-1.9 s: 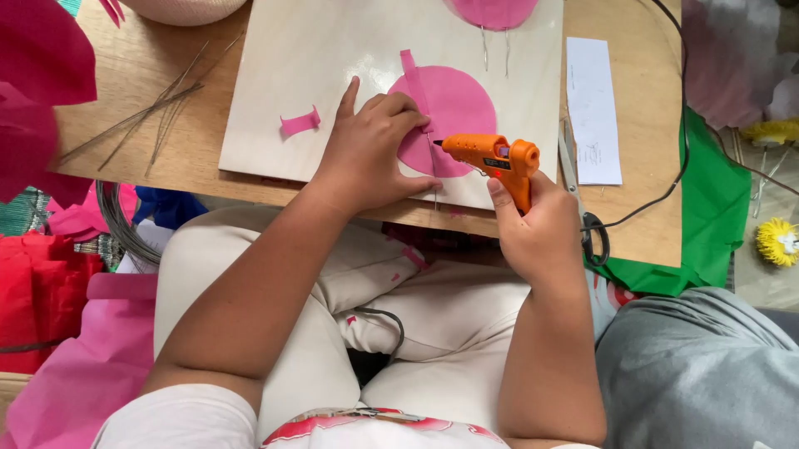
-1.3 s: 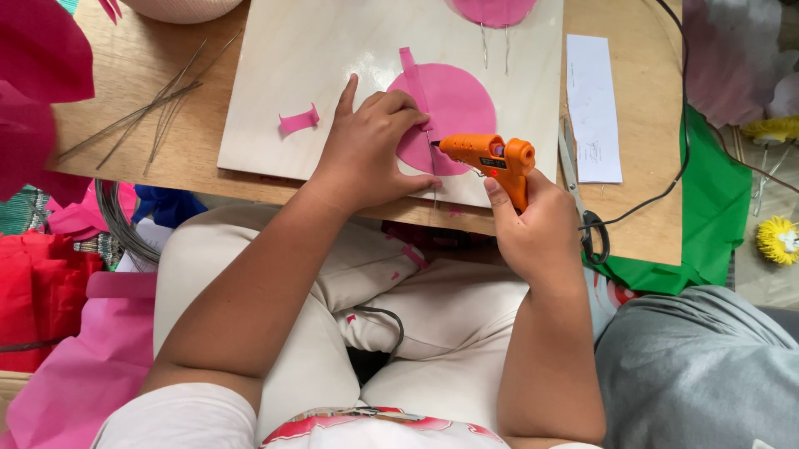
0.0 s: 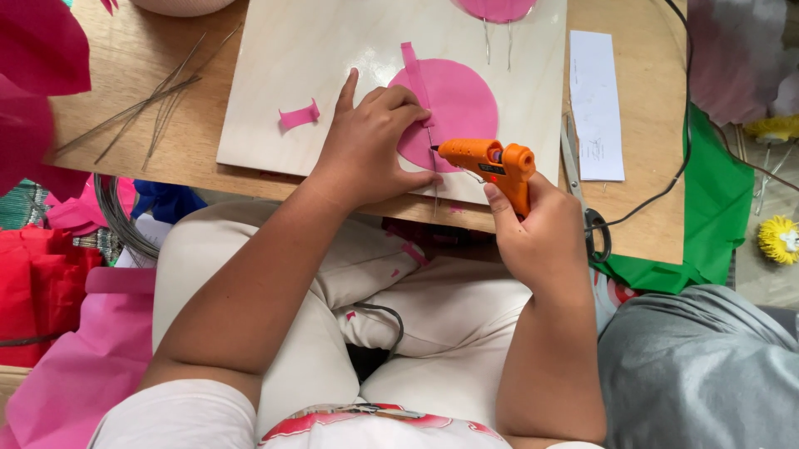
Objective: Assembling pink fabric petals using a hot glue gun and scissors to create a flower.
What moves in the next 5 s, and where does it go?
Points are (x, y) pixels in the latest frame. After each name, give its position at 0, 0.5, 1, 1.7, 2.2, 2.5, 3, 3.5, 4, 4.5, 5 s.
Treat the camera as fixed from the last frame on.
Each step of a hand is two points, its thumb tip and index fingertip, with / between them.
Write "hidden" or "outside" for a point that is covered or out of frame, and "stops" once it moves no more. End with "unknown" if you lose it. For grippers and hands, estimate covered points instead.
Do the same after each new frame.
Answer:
orange hot glue gun: (499, 161) (502, 165) (502, 167) (503, 173) (496, 177) (508, 176) (496, 182) (498, 177) (675, 128) (632, 149) (630, 159)
narrow pink fabric strip: (412, 67) (412, 67) (412, 67) (412, 67) (412, 67) (412, 67) (412, 67) (412, 67) (412, 67) (412, 67) (420, 86)
left hand: (440, 179)/(426, 120) (441, 182)/(427, 121) (440, 181)/(428, 122) (444, 183)/(427, 121) (438, 184)/(427, 122) (440, 187)/(427, 122) (439, 186)/(428, 123) (439, 188)/(428, 120) (439, 193)/(428, 119) (441, 192)/(427, 116) (440, 196)/(426, 93)
right hand: (492, 186)/(504, 207) (496, 191)/(512, 212) (494, 194)/(513, 217) (499, 199)/(521, 224) (492, 204)/(513, 224) (502, 203)/(522, 227) (494, 212)/(503, 202) (499, 207)/(511, 179) (687, 160)/(674, 190) (655, 166)/(649, 181) (539, 117)/(538, 121)

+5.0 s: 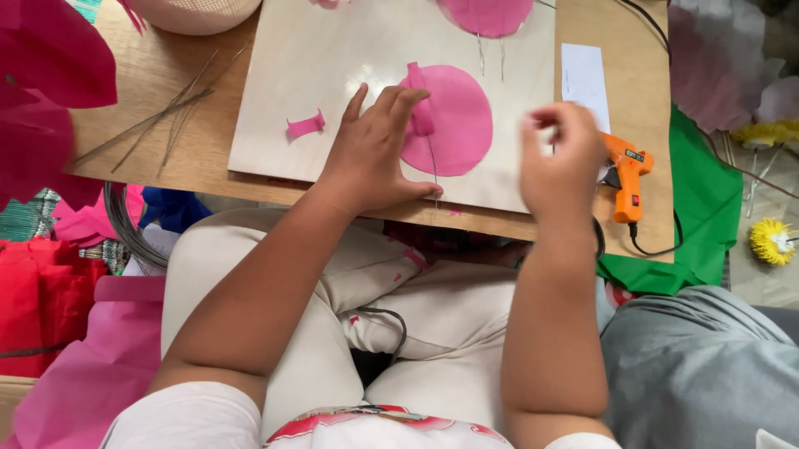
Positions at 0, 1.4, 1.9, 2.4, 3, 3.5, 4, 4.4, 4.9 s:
narrow pink fabric strip: (418, 94) (445, 154) (444, 183) (443, 188) (435, 188) stops
left hand: (439, 197)/(425, 100) (430, 190)/(426, 123) (428, 185)/(429, 135) (431, 183)/(427, 141) (427, 140)/(414, 148) (436, 155)/(419, 140) (438, 172)/(421, 139) (429, 166)/(416, 146) (443, 184)/(416, 145)
right hand: (531, 120)/(531, 123) (440, 161)/(434, 155) (434, 177)/(432, 177) (437, 183)/(433, 184) (452, 194)/(428, 183) (446, 192)/(425, 185) (437, 205)/(444, 180) (419, 183)/(422, 148) (456, 161)/(470, 155)

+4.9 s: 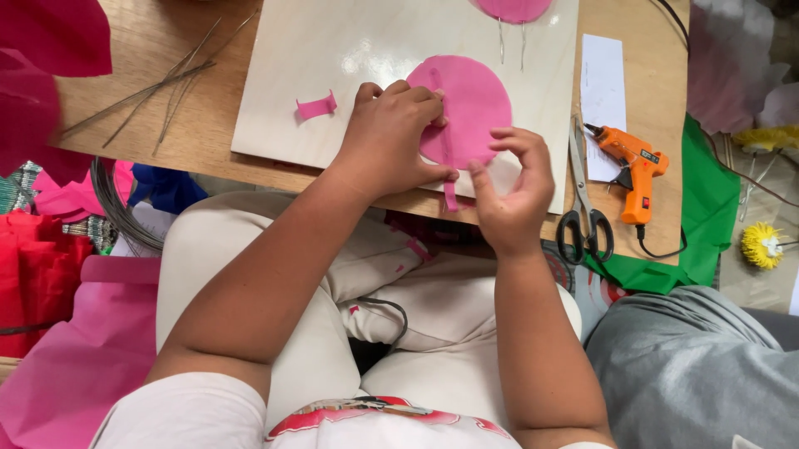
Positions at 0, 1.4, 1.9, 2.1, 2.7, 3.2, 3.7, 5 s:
round pink fabric petal with wire stem: (458, 111) (462, 110) (463, 119) (468, 143) (484, 194) (471, 197) (466, 201) (459, 188)
narrow pink fabric strip: (451, 191) (451, 191) (457, 200) (492, 193) (553, 197) (544, 181) (520, 170) (538, 158)
left hand: (457, 177)/(431, 134) (449, 226)/(440, 129) (447, 203)/(440, 140) (447, 177)/(445, 163) (475, 207)/(472, 199) (461, 213)/(463, 196) (473, 203)/(477, 192) (436, 212)/(443, 181)
right hand: (476, 155)/(492, 149) (471, 209)/(495, 223) (451, 195)/(458, 186) (474, 189)/(475, 189) (499, 202)/(503, 203) (502, 187)/(503, 188) (482, 193)/(491, 180) (503, 173)/(506, 169)

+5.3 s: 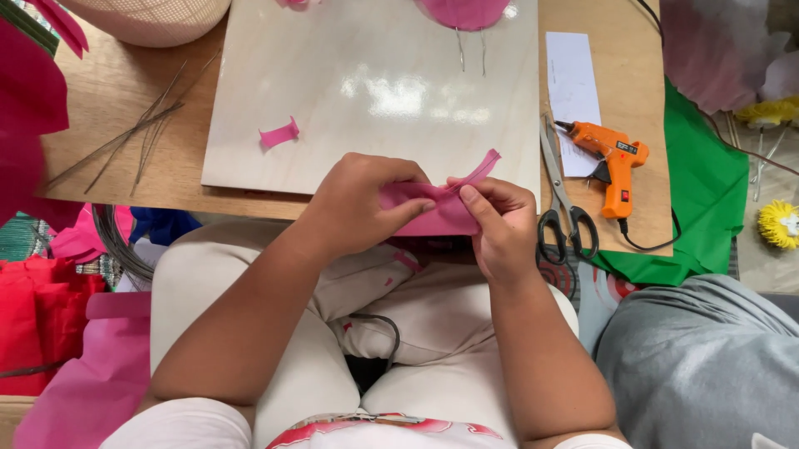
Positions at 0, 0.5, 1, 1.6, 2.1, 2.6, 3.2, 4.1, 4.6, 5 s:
round pink fabric petal with wire stem: (427, 210) (413, 217) (399, 222) (393, 229) (387, 252) (378, 262) stops
black-handled scissors: (559, 193) (559, 193) (554, 200) (534, 276) (468, 299) (453, 301) (448, 307) (442, 307) (440, 309) (437, 313)
narrow pink fabric strip: (481, 170) (450, 178) (445, 185) (446, 190) (449, 226) (436, 232) (439, 247) (432, 252) stops
left hand: (431, 203)/(432, 188) (415, 215)/(430, 175) (395, 218)/(421, 163) (405, 222)/(404, 217) (403, 251)/(401, 194) (401, 256)/(432, 196) (400, 274)/(426, 251) stops
right hand: (461, 186)/(455, 191) (530, 184)/(537, 172) (547, 246)/(572, 243) (569, 358)/(506, 310) (552, 357)/(459, 364) (525, 340)/(454, 368) (525, 356)/(451, 374) (509, 358)/(454, 373) (502, 360)/(456, 373) (487, 368)/(454, 378)

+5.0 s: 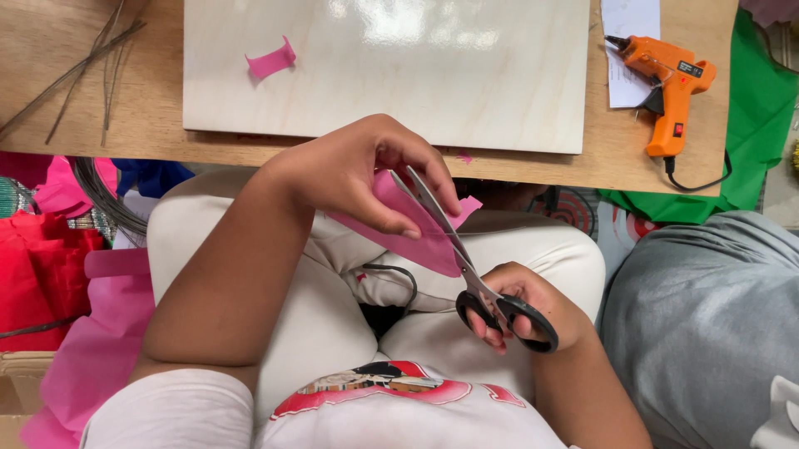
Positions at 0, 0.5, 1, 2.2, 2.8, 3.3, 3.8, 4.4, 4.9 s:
round pink fabric petal with wire stem: (398, 226) (380, 226) (380, 164) (375, 168) (407, 196) (409, 195) (489, 102) (438, 77) (437, 69)
black-handled scissors: (471, 274) (522, 257) (607, 165) (602, 152) stops
narrow pink fabric strip: (467, 208) (460, 192) (435, 70) (439, 81) (481, 135) (483, 111) outside (409, 216) (408, 209)
small curled pink fabric scrap: (271, 61) (271, 61) (271, 61) (271, 61) (271, 61) (271, 61) (271, 61) (271, 61) (296, 64)
left hand: (426, 235)/(458, 205) (409, 238)/(452, 187) (411, 142)/(423, 71) (408, 154)/(426, 82) (426, 214)/(467, 156) (437, 215)/(463, 128) (309, 88)/(346, 20) (365, 230)/(386, 213) (321, 166)/(282, 53)
right hand: (528, 334)/(483, 336) (561, 320)/(495, 314) (587, 204)/(592, 205) (618, 190)/(637, 171) (499, 198)/(496, 199) (507, 181)/(514, 155) (573, 191)/(582, 205) (437, 161)/(433, 165) (425, 160)/(421, 160)

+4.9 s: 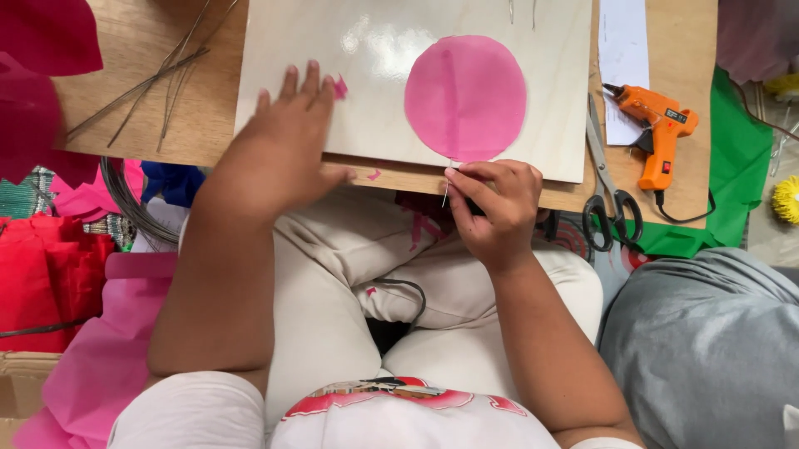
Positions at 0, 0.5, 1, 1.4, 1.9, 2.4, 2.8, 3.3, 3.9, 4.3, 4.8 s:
small curled pink fabric scrap: (337, 89) (383, 222) (411, 221) (411, 221) (411, 221) hidden hidden hidden hidden hidden hidden
thin metal wire: hidden hidden hidden hidden hidden hidden (492, 122) (493, 111) (467, 144) stops
left hand: (354, 178)/(329, 78) (375, 261)/(394, 180) (192, 71)/(172, 52) (188, 65)/(184, 64) (183, 87)/(179, 50) (206, 59)/(222, 49) (453, 155)/(462, 150) (467, 152)/(475, 141) (453, 143)/(457, 110) (446, 132)/(438, 120) (441, 118)/(441, 115)
right hand: (451, 176)/(447, 175) (449, 178)/(448, 175) (448, 179)/(447, 175) (449, 180)/(448, 177) (437, 193)/(442, 179) (437, 203)/(445, 176) (526, 125)/(528, 100) (500, 96)/(507, 85) (480, 87)/(484, 74) (470, 85)/(455, 76) (466, 86)/(450, 81)

